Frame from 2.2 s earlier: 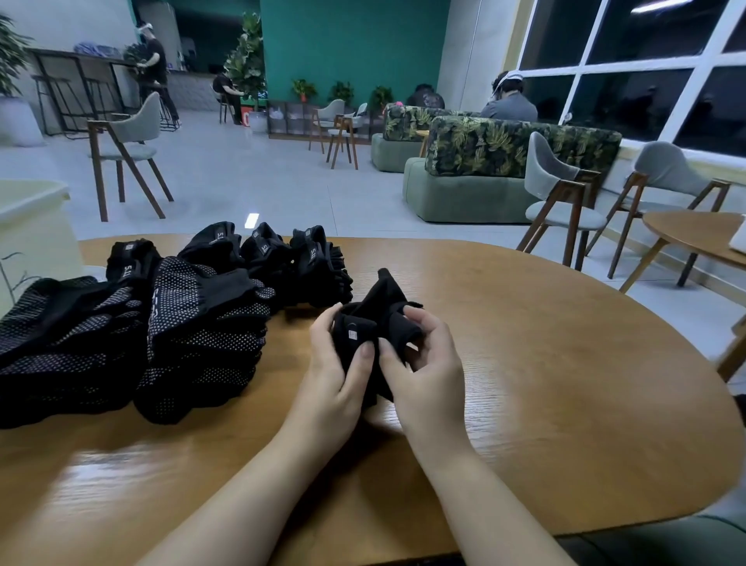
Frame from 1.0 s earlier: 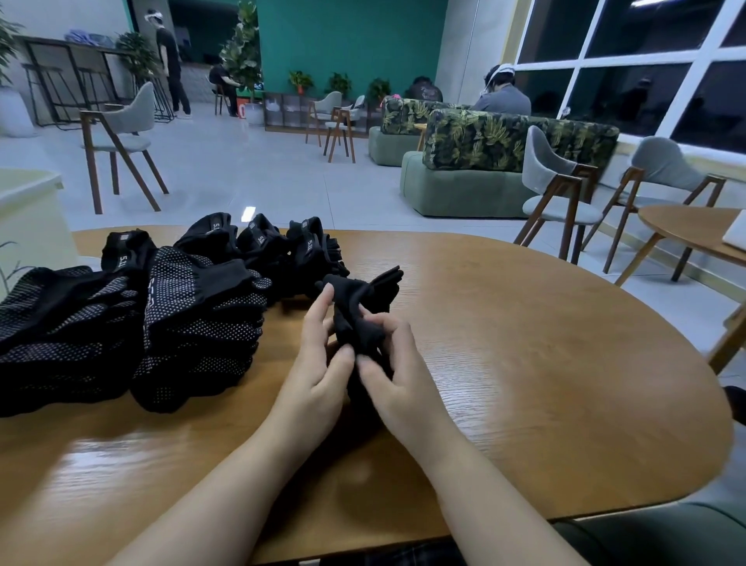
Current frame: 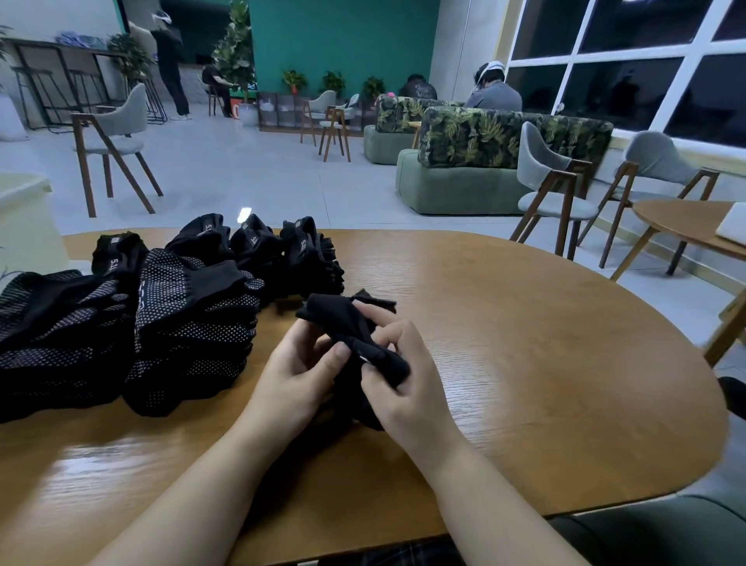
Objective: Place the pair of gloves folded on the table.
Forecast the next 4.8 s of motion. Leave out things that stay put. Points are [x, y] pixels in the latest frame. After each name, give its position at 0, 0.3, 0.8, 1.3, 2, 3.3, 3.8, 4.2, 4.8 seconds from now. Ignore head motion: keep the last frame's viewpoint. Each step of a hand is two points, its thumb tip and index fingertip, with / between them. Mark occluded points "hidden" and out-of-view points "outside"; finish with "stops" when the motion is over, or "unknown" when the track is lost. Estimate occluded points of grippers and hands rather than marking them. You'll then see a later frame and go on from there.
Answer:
folded pair of black gloves: [354, 341] [350, 351] [342, 344] [345, 343] [364, 306] [359, 226] [321, 225] [322, 226] [309, 231]
left hand: [349, 348]/[350, 313] [353, 343]/[345, 323] [324, 318]/[329, 312] [323, 330]/[319, 307] [338, 324]/[340, 284] [308, 240]/[328, 218] [292, 213]/[292, 184] [310, 219]/[318, 200] [295, 226]/[307, 216]
right hand: [360, 361]/[369, 352] [359, 367]/[366, 338] [349, 353]/[374, 301] [353, 344]/[373, 298] [377, 300]/[392, 269] [380, 216]/[384, 206] [339, 221]/[342, 215] [318, 227]/[341, 220] [315, 230]/[342, 241]

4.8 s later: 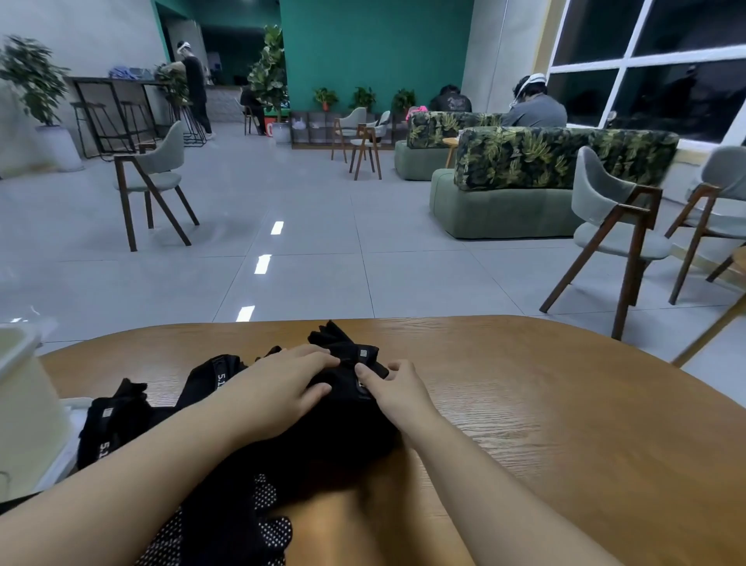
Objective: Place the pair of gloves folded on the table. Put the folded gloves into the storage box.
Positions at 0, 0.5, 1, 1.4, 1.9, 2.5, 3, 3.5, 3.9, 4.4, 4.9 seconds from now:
cream plastic storage box: [23, 414] [23, 414] [23, 414] outside outside [305, 274] [602, 444] [583, 503] [595, 510] [606, 507] [606, 507]
stack of white-dotted black gloves: [221, 519] [221, 519] [221, 519] [221, 519] [221, 519] [221, 519] [221, 519] [221, 519] [221, 519] [221, 519] [213, 537]
left hand: [332, 378]/[346, 352] [288, 378]/[308, 351] [35, 411]/[71, 359] outside outside [232, 539]/[297, 548] outside outside outside outside/[212, 520] outside/[169, 534]
right hand: [354, 362]/[386, 360] [349, 351]/[379, 332] [305, 423]/[325, 364] [209, 485]/[218, 414] [202, 489]/[194, 418] [473, 411]/[468, 372] outside outside outside outside [206, 553]/[201, 505]

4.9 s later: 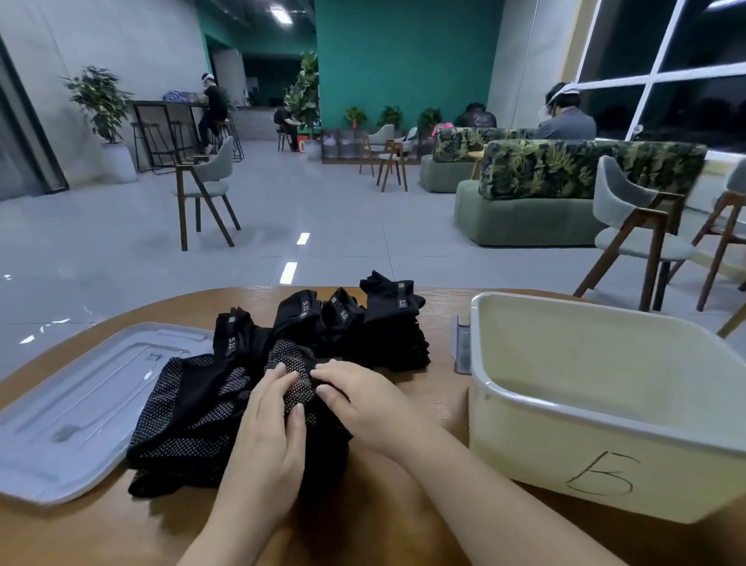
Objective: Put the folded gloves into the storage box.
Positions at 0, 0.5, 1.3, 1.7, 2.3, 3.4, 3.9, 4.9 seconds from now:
stack of white-dotted black gloves: [303, 408] [312, 409] [331, 403] [330, 407] [332, 401] [311, 385] [420, 282] [597, 368]
left hand: [298, 406]/[297, 367] [311, 444]/[280, 394] [308, 414]/[272, 386] [303, 421]/[272, 399] [282, 410]/[262, 390] [290, 383]/[300, 369] [403, 293]/[359, 216] [578, 371]/[603, 328]
right hand: [319, 381]/[309, 363] [334, 390]/[328, 374] [376, 380]/[360, 368] [380, 384]/[366, 366] [382, 376]/[371, 358] [354, 382]/[339, 344] [464, 282]/[453, 233] [637, 360]/[592, 327]

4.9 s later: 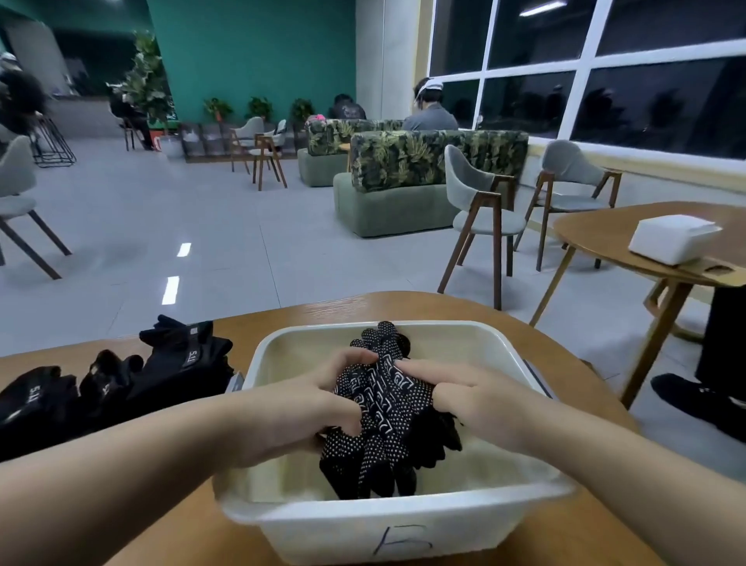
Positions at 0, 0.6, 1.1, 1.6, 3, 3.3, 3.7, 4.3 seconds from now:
stack of white-dotted black gloves: [385, 414] [353, 429] [333, 432] [352, 432] [392, 432] [361, 440] [357, 438] [332, 441]
left hand: [357, 430]/[392, 360] [323, 435]/[364, 384] [298, 369]/[323, 337] [322, 424]/[303, 390] [354, 454]/[395, 368] [331, 419]/[355, 358] [309, 416]/[361, 403] [269, 394]/[323, 392]
right hand: [430, 388]/[386, 358] [408, 433]/[367, 385] [390, 415]/[336, 384] [395, 425]/[360, 384] [415, 408]/[395, 393] [391, 410]/[355, 409] [373, 386]/[379, 374] [334, 426]/[358, 368]

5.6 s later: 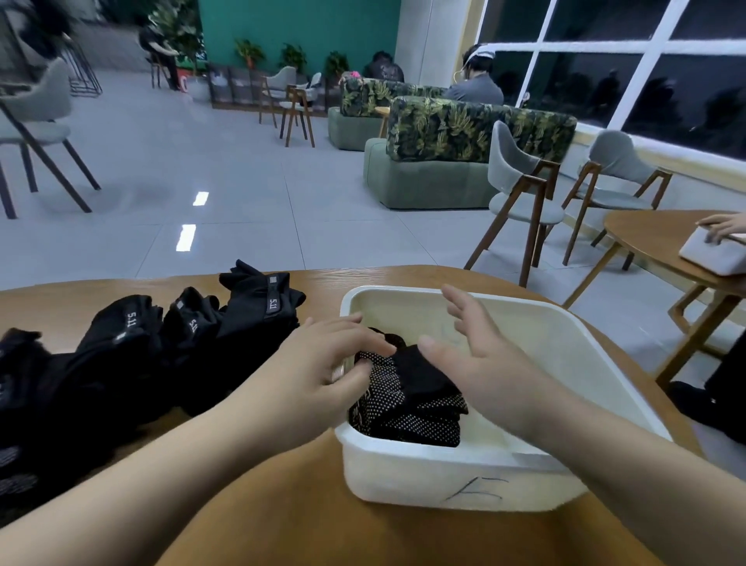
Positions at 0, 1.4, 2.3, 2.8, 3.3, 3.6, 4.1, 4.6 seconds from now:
stack of white-dotted black gloves: [17, 467] outside outside outside [85, 314] [434, 272] [545, 349] [527, 371]
left hand: [372, 362]/[402, 354] outside outside outside [27, 284]/[71, 230] [405, 227]/[453, 225] [527, 303]/[559, 304] [501, 345]/[521, 335]
right hand: [417, 332]/[437, 275] outside outside outside [208, 345]/[112, 281] [483, 293]/[427, 244] [586, 333]/[540, 308] [550, 395]/[510, 335]

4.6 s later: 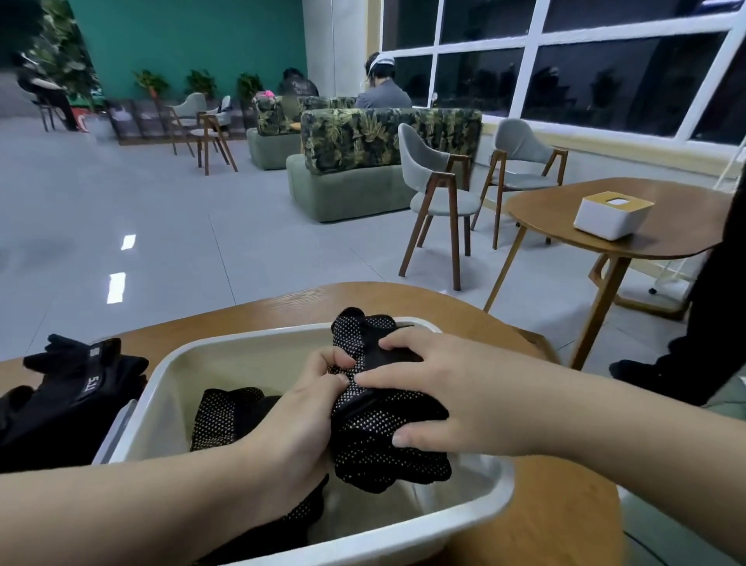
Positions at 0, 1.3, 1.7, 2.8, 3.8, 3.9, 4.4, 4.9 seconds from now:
folded pair of black gloves: [82, 376] [82, 376] [82, 376] [82, 376] [99, 374] [103, 376] [110, 382] [139, 370]
stack of white-dotted black gloves: [385, 403] [369, 466] [366, 465] [387, 453] stops
stack of folded black gloves: [72, 432] [72, 432] [72, 432] [72, 432] [110, 431] [116, 431] [114, 433] [135, 415]
left hand: [351, 379]/[362, 368] [332, 414]/[386, 378] [335, 456]/[356, 366] [254, 446]/[271, 374] [80, 431]/[101, 369] [90, 435]/[98, 376] [111, 453]/[83, 391] [114, 401]/[98, 362]
right hand: [382, 438]/[341, 373] [406, 470]/[331, 432] [390, 477]/[335, 428] [289, 405]/[271, 389] [136, 364]/[95, 383] [143, 369]/[99, 398] [150, 367]/[115, 399] [167, 358]/[135, 380]

